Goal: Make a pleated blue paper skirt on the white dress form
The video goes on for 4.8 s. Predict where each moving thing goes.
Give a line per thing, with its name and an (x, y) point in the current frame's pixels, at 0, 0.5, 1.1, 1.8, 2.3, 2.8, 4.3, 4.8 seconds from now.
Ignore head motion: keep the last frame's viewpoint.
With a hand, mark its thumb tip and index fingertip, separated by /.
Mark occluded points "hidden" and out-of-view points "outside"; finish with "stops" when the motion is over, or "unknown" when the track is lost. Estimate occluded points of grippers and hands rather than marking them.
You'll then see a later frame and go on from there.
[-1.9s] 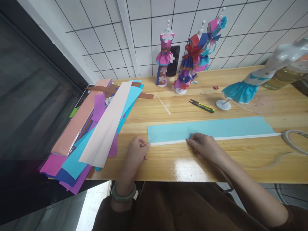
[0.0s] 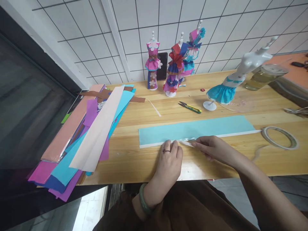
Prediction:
loose white tape backing strip: (188, 144) (195, 149) (199, 151) (199, 152) (196, 156) (199, 140) (198, 137) (198, 137)
right hand: (191, 144)/(199, 152) (200, 140)/(206, 143) (221, 143)/(220, 144) (205, 146)/(204, 146) (194, 153)/(201, 160) (203, 140)/(205, 144) (210, 136)/(217, 141) (210, 136)/(216, 141)

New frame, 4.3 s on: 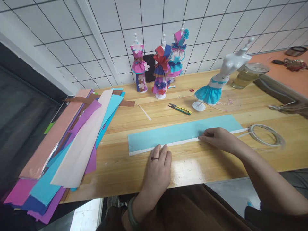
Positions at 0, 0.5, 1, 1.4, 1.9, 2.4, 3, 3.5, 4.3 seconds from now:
loose white tape backing strip: (188, 141) (188, 140) (187, 141) (187, 141) (186, 140) (184, 141) (179, 142) (176, 142) (174, 143)
left hand: (166, 162)/(170, 153) (166, 162)/(170, 153) (166, 162)/(170, 153) (166, 162)/(170, 153) (171, 153)/(172, 150) (202, 151)/(204, 144) (199, 144)/(202, 145) (203, 141)/(203, 143) (199, 140)/(204, 142)
right hand: (200, 138)/(207, 143) (200, 138)/(206, 142) (200, 139)/(205, 143) (199, 138)/(203, 141) (204, 137)/(204, 140) (214, 140)/(212, 143) (213, 145)/(210, 149) (218, 141)/(216, 144) (250, 129)/(245, 127)

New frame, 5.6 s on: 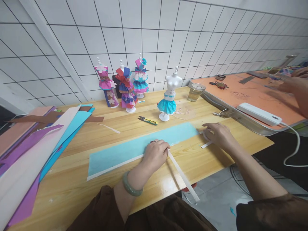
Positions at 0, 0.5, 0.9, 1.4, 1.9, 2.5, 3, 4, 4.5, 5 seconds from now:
loose white tape backing strip: (142, 156) (143, 156) (141, 156) (142, 156) (144, 155) (144, 155) (145, 155) (148, 158) stops
roll of double-sided tape: (207, 135) (214, 136) stops
left hand: (166, 149)/(170, 150) (167, 149)/(170, 150) (169, 150)/(172, 146) (168, 150)/(171, 145) (168, 150)/(170, 148) (170, 152)/(171, 151) (170, 151)/(171, 151) (171, 152)/(171, 148) (173, 154)/(171, 149) (172, 155)/(169, 150)
right hand: (205, 131)/(203, 127) (198, 140)/(194, 135) (179, 156)/(174, 148) (200, 139)/(196, 136) (198, 132)/(198, 130) (198, 133)/(198, 129) (199, 133)/(197, 130) (199, 145)/(192, 135) (194, 149)/(185, 138) (200, 144)/(196, 139)

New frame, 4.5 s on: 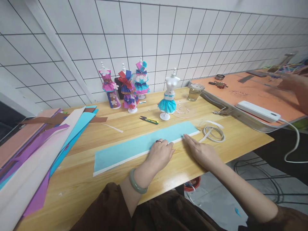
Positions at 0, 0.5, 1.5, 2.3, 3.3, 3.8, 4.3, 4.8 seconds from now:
light blue crepe paper strip: (150, 141) (150, 141) (150, 141) (150, 141) (150, 141) (150, 141) (150, 141) (159, 139)
left hand: (173, 151)/(172, 147) (173, 152)/(170, 148) (108, 178)/(108, 168) (82, 186)/(84, 173) (84, 183)/(85, 174) (84, 183)/(87, 175) (84, 184)/(87, 177) (84, 184)/(89, 176)
right hand: (194, 146)/(186, 136) (200, 141)/(196, 137) (163, 161)/(155, 154) (119, 181)/(114, 178) unknown

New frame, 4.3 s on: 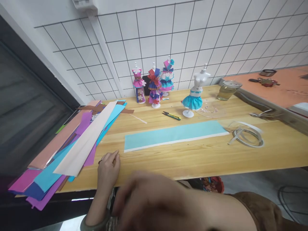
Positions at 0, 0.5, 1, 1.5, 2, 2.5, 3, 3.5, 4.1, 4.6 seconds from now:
loose white tape backing strip: (175, 141) (175, 141) (175, 141) (182, 144) (181, 141) (188, 138) (201, 138) (194, 139) (177, 139) (175, 137)
left hand: (118, 155)/(119, 152) (118, 156)/(121, 152) (125, 153)/(123, 147) (125, 150)/(124, 153) (126, 150)/(125, 153) (131, 155)/(129, 153) (130, 158)/(127, 162) (129, 150)/(128, 155) (135, 137)/(134, 142) (131, 137)/(130, 143)
right hand: (154, 160)/(146, 154) (140, 136)/(140, 134) (141, 140)/(140, 142) (144, 148)/(141, 142) (145, 149)/(144, 148) (147, 149)/(145, 147) (140, 145)/(135, 131) (190, 150)/(181, 149) (206, 143)/(194, 140) (208, 140)/(200, 136)

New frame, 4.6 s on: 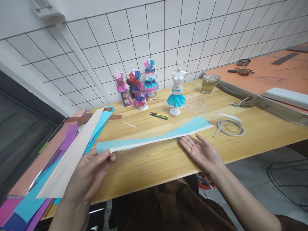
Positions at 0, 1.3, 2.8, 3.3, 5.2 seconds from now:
light blue crepe paper strip: (158, 138) (156, 137) (157, 135) (142, 144) (130, 152)
loose white tape backing strip: (159, 141) (157, 141) (157, 138) (143, 149) (129, 162)
left hand: (109, 149)/(110, 156) (107, 151)/(107, 157) (104, 151)/(104, 158) (78, 157)/(77, 162) (70, 181)/(67, 181)
right hand: (195, 136)/(187, 133) (203, 133)/(191, 132) (210, 131)/(209, 127) (193, 139)/(190, 139) (166, 119)/(165, 120)

